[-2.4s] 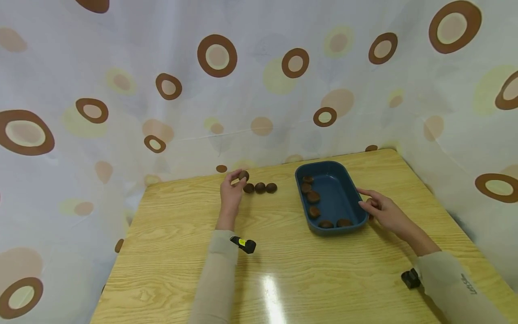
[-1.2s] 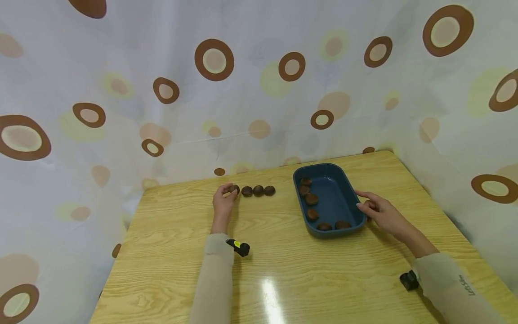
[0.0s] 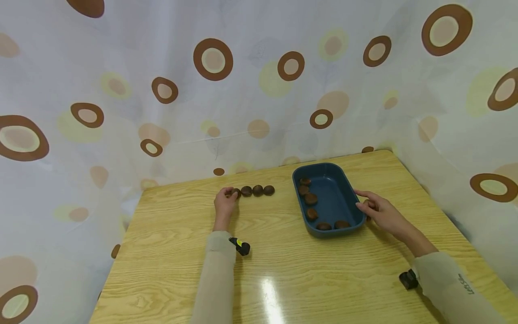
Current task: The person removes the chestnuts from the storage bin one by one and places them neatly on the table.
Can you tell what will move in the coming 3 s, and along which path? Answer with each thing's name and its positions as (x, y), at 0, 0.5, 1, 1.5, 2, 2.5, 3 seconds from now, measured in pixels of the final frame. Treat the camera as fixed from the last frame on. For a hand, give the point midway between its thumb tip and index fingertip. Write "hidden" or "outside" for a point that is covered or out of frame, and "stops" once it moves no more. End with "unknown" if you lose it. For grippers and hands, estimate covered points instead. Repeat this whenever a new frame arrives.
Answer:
left hand: (242, 189) (242, 189) (240, 186) (258, 176) (290, 181) (308, 187) (317, 189)
right hand: (357, 195) (358, 195) (358, 195) (357, 195) (355, 187) (353, 191) (354, 176)

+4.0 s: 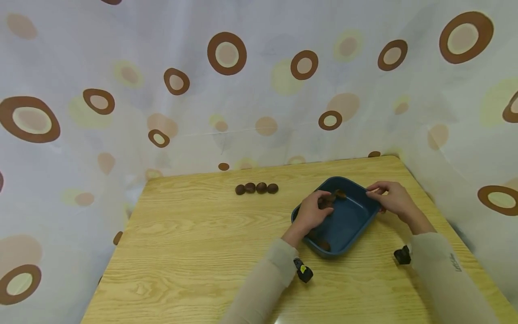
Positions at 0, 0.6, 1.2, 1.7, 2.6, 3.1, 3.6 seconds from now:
brown chestnut: (324, 203) (333, 215) (335, 219) (339, 219) (340, 207) (339, 200) (328, 191)
left hand: (336, 199) (340, 211) (341, 217) (343, 216) (344, 206) (342, 200) (332, 191)

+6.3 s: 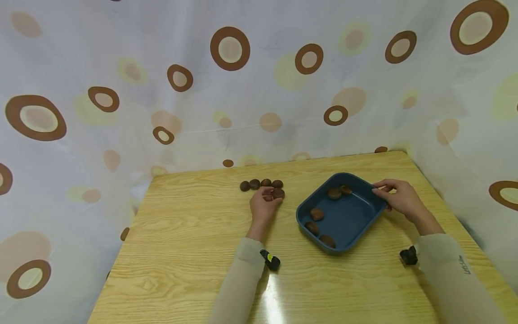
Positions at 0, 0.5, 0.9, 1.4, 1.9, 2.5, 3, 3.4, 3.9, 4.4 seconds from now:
brown chestnut: (335, 193) (335, 193) (335, 193) (335, 193) (335, 193) (343, 213) (344, 214) (344, 213) (343, 202) (343, 197)
left hand: (283, 193) (286, 185) (322, 185) (345, 194) (348, 202) (350, 211) (350, 212) (350, 210) (349, 199) (348, 193)
right hand: (373, 187) (373, 187) (375, 190) (377, 193) (372, 197) stops

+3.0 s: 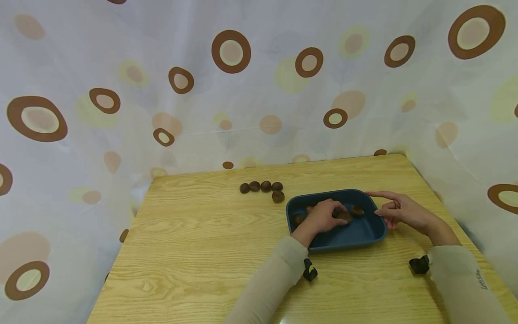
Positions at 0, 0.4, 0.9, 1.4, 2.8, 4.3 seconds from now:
brown chestnut: (345, 216) (344, 214) (344, 204) (344, 198) (280, 185) (265, 195)
left hand: (349, 215) (350, 213) (349, 201) (347, 195) (287, 184) (272, 193)

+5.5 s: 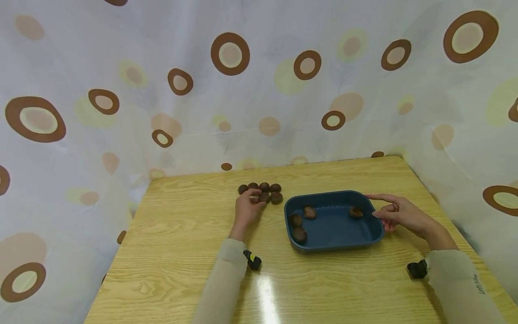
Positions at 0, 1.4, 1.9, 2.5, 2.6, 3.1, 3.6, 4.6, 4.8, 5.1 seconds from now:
brown chestnut: (355, 212) (355, 212) (355, 212) (355, 212) (357, 212) (359, 217) (358, 217) (359, 200) (357, 197) (351, 194)
left hand: (269, 196) (340, 196) (355, 197) (359, 204) (360, 205) (362, 214) (362, 215) (362, 198) (360, 195) (354, 192)

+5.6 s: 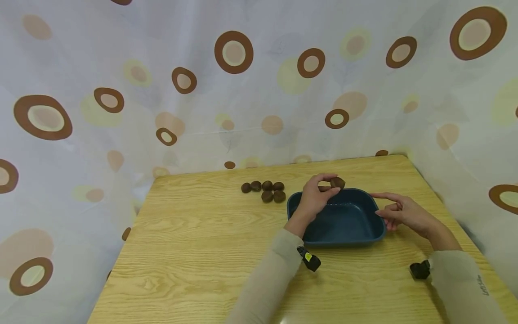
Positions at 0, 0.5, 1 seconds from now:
brown chestnut: (338, 183) (313, 178) (285, 180)
left hand: (341, 182) (318, 177) (290, 179)

